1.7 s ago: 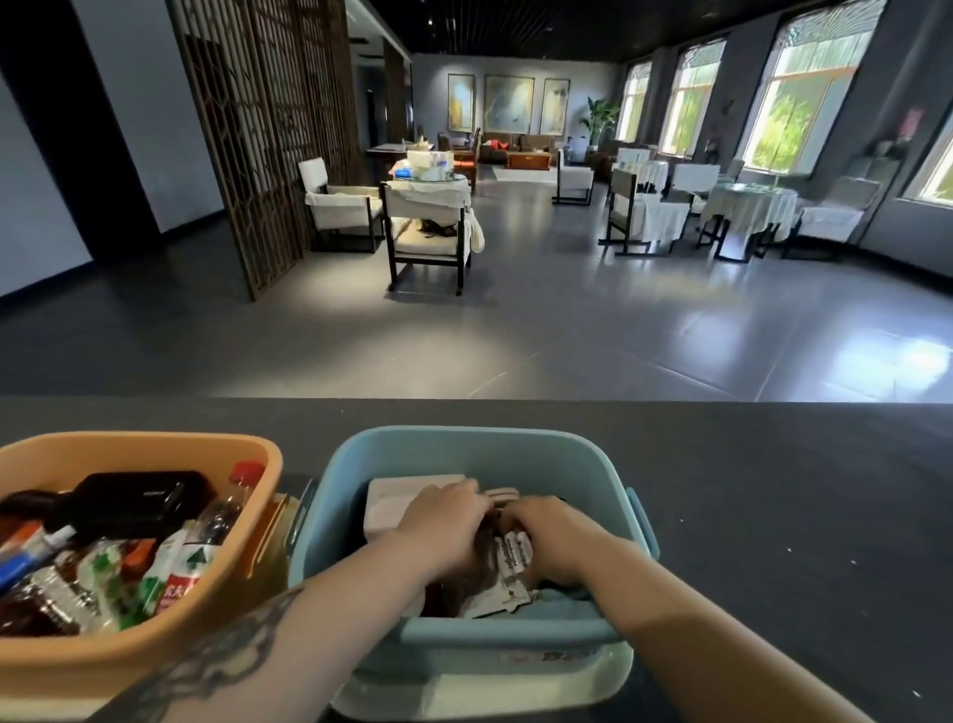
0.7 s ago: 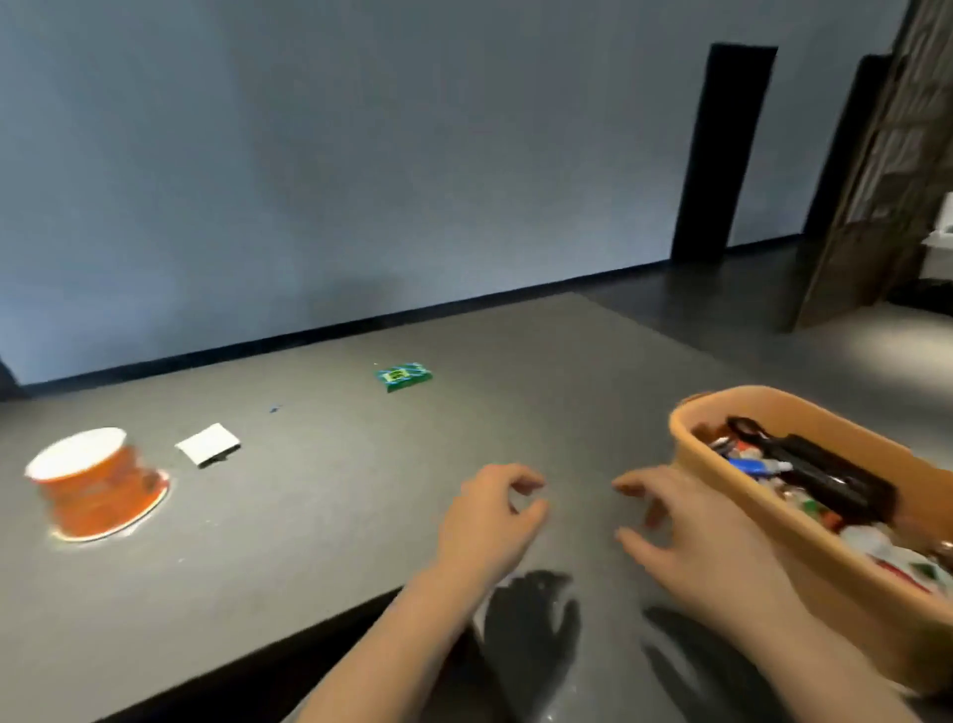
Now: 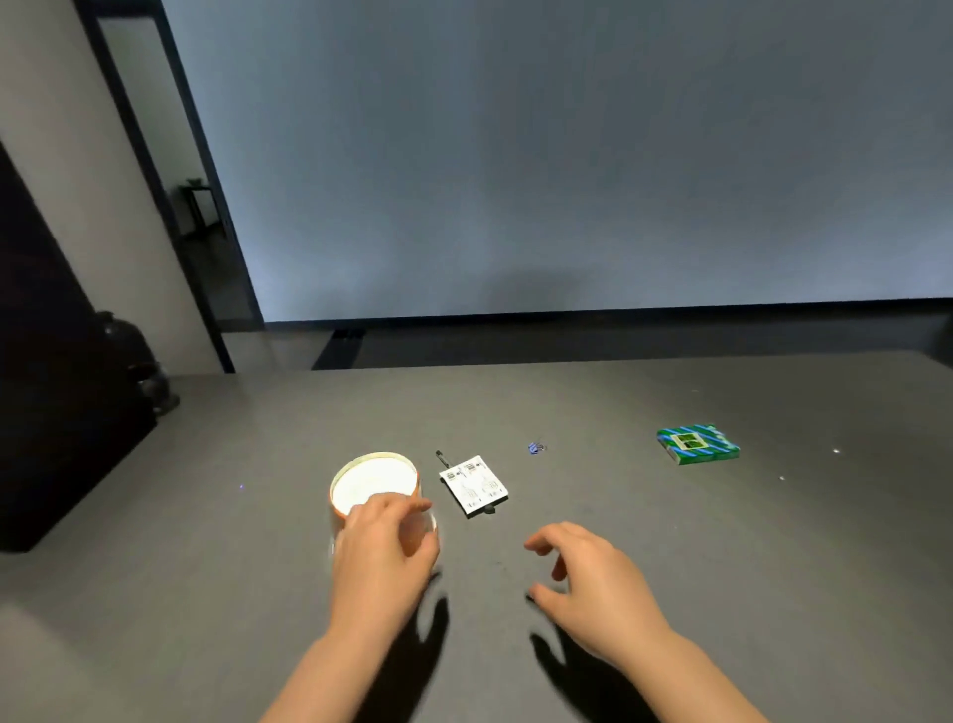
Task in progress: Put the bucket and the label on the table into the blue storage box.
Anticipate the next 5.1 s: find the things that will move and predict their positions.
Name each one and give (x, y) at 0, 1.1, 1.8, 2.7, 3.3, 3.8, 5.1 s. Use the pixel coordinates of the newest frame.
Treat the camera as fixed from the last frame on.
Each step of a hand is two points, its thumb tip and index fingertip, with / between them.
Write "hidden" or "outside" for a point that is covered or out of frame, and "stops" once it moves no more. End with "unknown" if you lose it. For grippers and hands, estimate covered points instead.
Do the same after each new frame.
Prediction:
orange instant noodle cup: (380, 507) (415, 491) outside hidden hidden hidden hidden
white printed label: (474, 484) (516, 461) outside hidden hidden hidden hidden
left hand: (432, 533)/(432, 507) (446, 475)/(384, 413) outside unknown
right hand: (531, 584)/(520, 544) (506, 477)/(529, 434) outside unknown

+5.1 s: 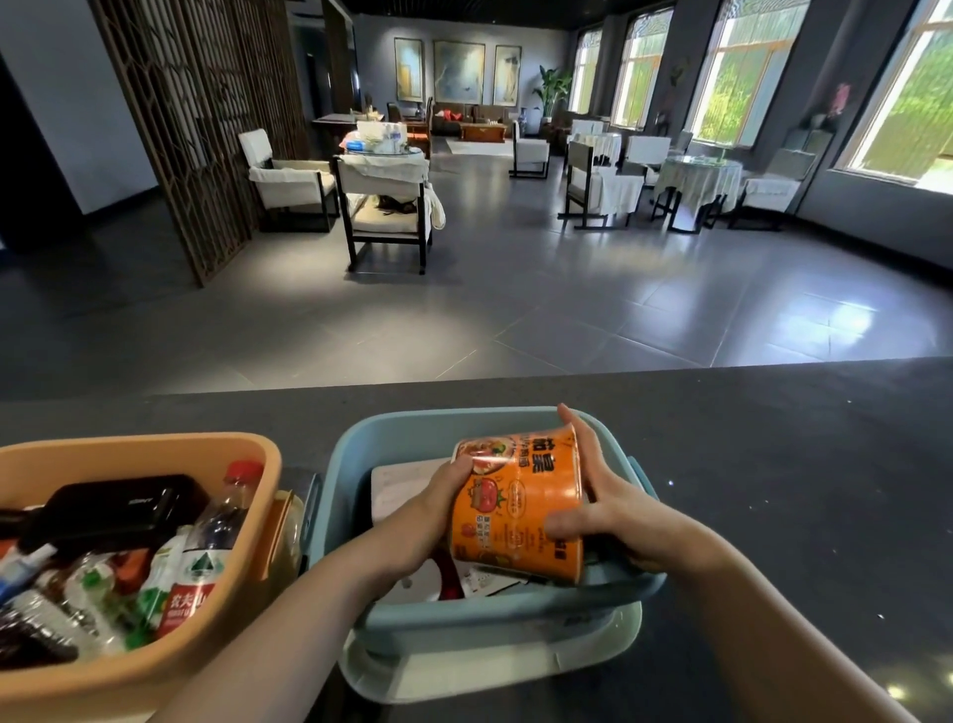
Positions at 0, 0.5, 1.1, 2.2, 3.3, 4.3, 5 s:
orange instant noodle cup: (518, 504) (527, 482) (563, 497) (516, 526) (560, 501) (500, 534) (485, 528)
white barcode label: (488, 581) (488, 581) (503, 571) (437, 483) hidden (449, 483) (419, 484)
left hand: (472, 451)/(503, 473) (461, 458)/(459, 424) (483, 590)/(502, 547) (428, 497)/(418, 485) (505, 554)/(513, 524) (457, 483)/(445, 459) (414, 489)/(421, 483)
right hand: (541, 536)/(556, 406) (528, 524)/(554, 386) (554, 541)/(552, 399) (511, 565)/(489, 439) (553, 547)/(525, 427) (477, 564)/(475, 457) (445, 553)/(475, 444)

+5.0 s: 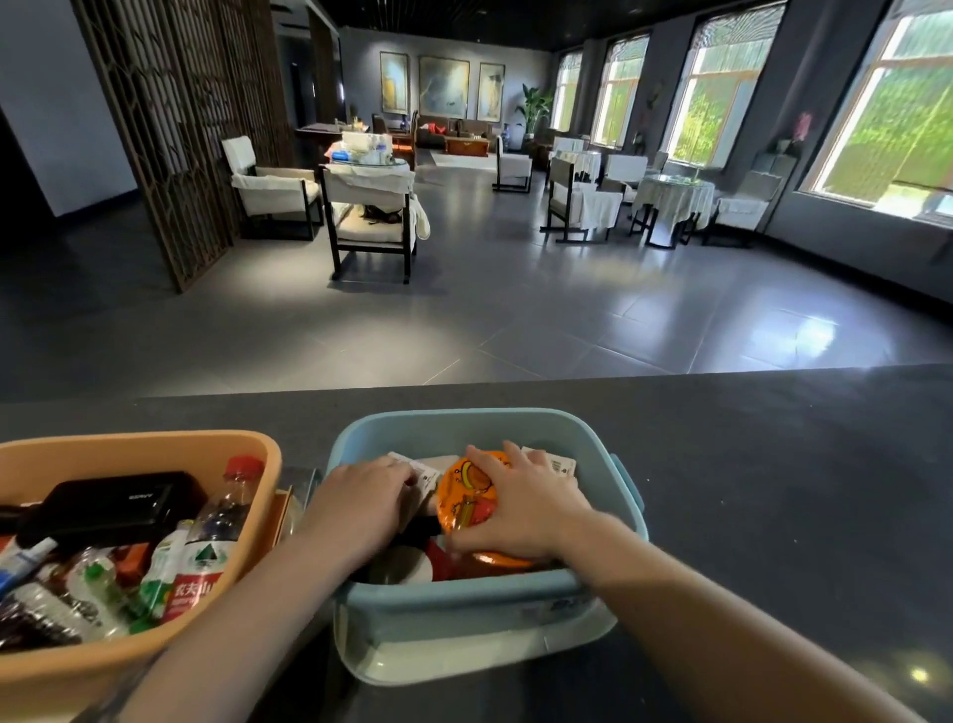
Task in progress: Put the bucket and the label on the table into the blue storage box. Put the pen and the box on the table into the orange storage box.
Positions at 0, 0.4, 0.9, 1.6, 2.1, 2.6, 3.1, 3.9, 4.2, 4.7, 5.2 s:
orange instant noodle cup: (479, 514) (477, 521) (478, 518) (517, 515) stops
left hand: (411, 482)/(417, 477) (396, 485)/(411, 486) (407, 476)/(420, 476) (244, 626)/(260, 594) unknown
right hand: (441, 539)/(468, 440) (441, 562)/(463, 451) (447, 549)/(460, 448) (281, 655)/(296, 536) unknown

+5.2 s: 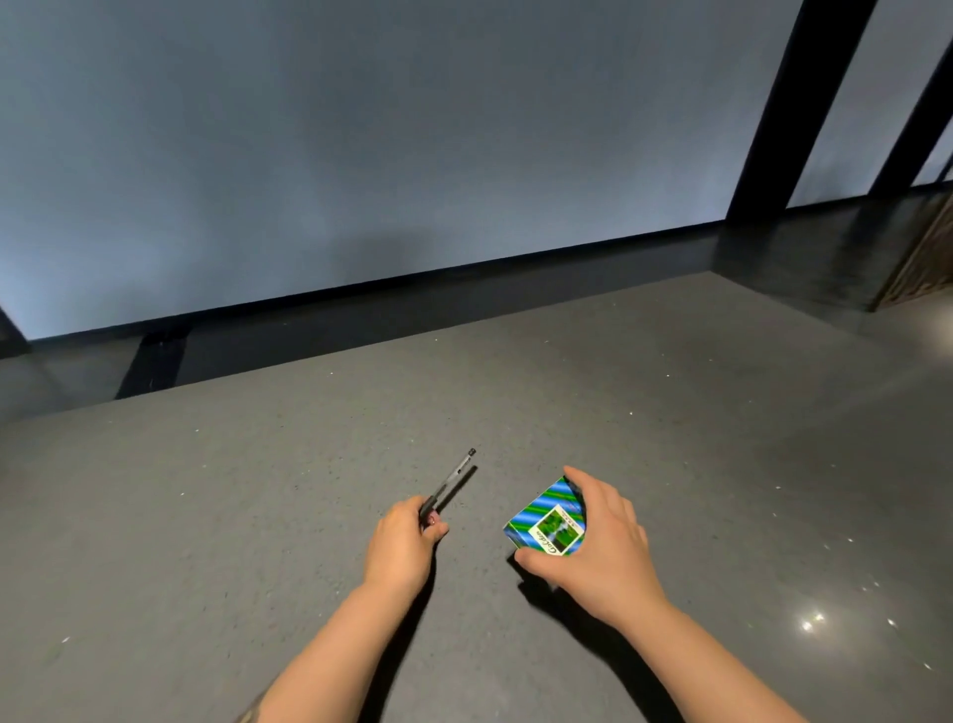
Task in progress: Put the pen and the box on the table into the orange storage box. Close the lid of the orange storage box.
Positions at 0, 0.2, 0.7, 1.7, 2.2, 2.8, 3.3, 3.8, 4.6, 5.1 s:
black pen: (444, 490) (427, 488) (459, 495) outside outside outside (724, 484) stops
green and blue striped card box: (549, 520) (535, 522) (548, 510) hidden hidden outside outside stops
small blue binder clip: (414, 508) (422, 533) (450, 523) hidden hidden hidden hidden hidden hidden hidden
orange storage box: outside outside outside outside outside outside outside outside (903, 529) (897, 498)
left hand: (445, 524)/(435, 523) (443, 540)/(426, 518) (459, 536)/(455, 525) outside outside outside outside outside (674, 436)/(672, 409) (666, 423)/(693, 401)
right hand: (519, 551)/(562, 465) (505, 555)/(547, 465) (517, 546)/(559, 453) outside outside outside outside outside outside outside

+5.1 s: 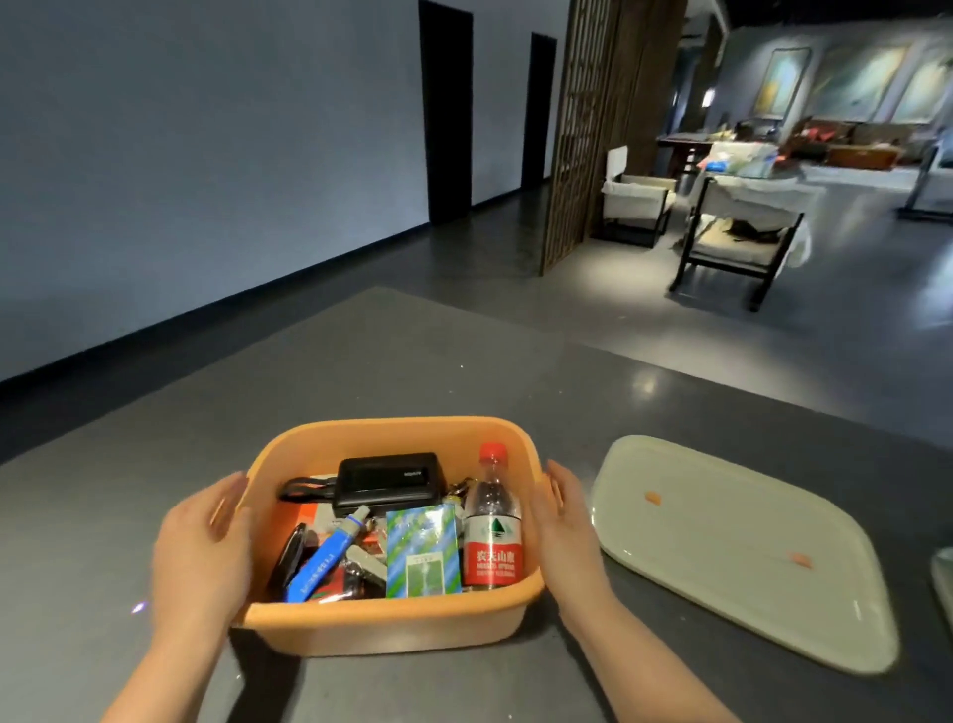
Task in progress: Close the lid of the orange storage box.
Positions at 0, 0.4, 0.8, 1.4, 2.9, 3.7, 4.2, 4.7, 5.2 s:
orange storage box: (390, 534) (378, 598) stops
cream lid with orange handle: (740, 544) (734, 552) (816, 570) (700, 620) (394, 513) (378, 518) (374, 520) (395, 514) (402, 512)
left hand: (243, 513)/(266, 475) (472, 560)/(468, 524) (522, 545)/(525, 515) (531, 540)/(522, 506) (203, 516)/(236, 513) (461, 484)/(455, 443) (459, 485)/(454, 445) (251, 506)/(216, 503) (250, 499)/(254, 494)
right hand: (534, 477)/(545, 457) (689, 618)/(692, 586) (791, 574)/(774, 558) (697, 476)/(681, 458) (375, 467)/(375, 462) (523, 500)/(553, 489) (517, 506)/(521, 487) (371, 517)/(365, 462) (359, 517)/(352, 467)

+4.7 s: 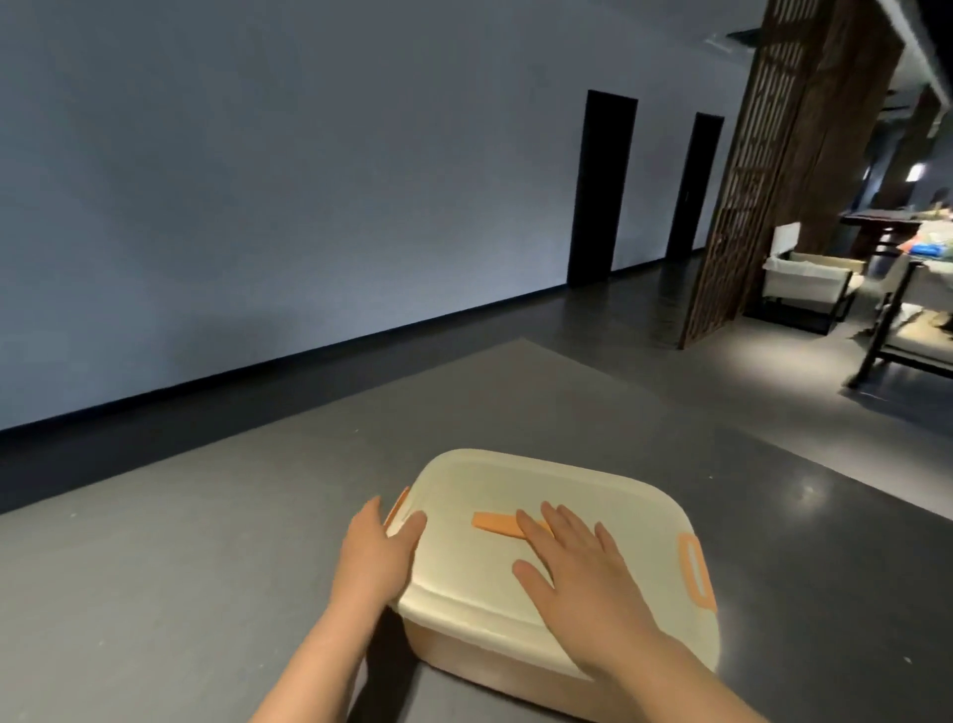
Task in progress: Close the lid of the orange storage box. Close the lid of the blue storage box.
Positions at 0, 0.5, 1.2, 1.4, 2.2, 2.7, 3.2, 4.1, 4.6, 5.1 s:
blue storage box: outside outside outside outside outside outside outside (808, 706) stops
cream lid with orange handle: (548, 555) (555, 554) (634, 564) (634, 564) (634, 564) (634, 564) (634, 564) hidden hidden hidden
left hand: (419, 512)/(388, 503) (421, 506)/(422, 503) (867, 646)/(842, 598) outside outside outside outside/(825, 675) unknown
right hand: (521, 552)/(519, 498) (510, 548)/(506, 500) outside outside unknown

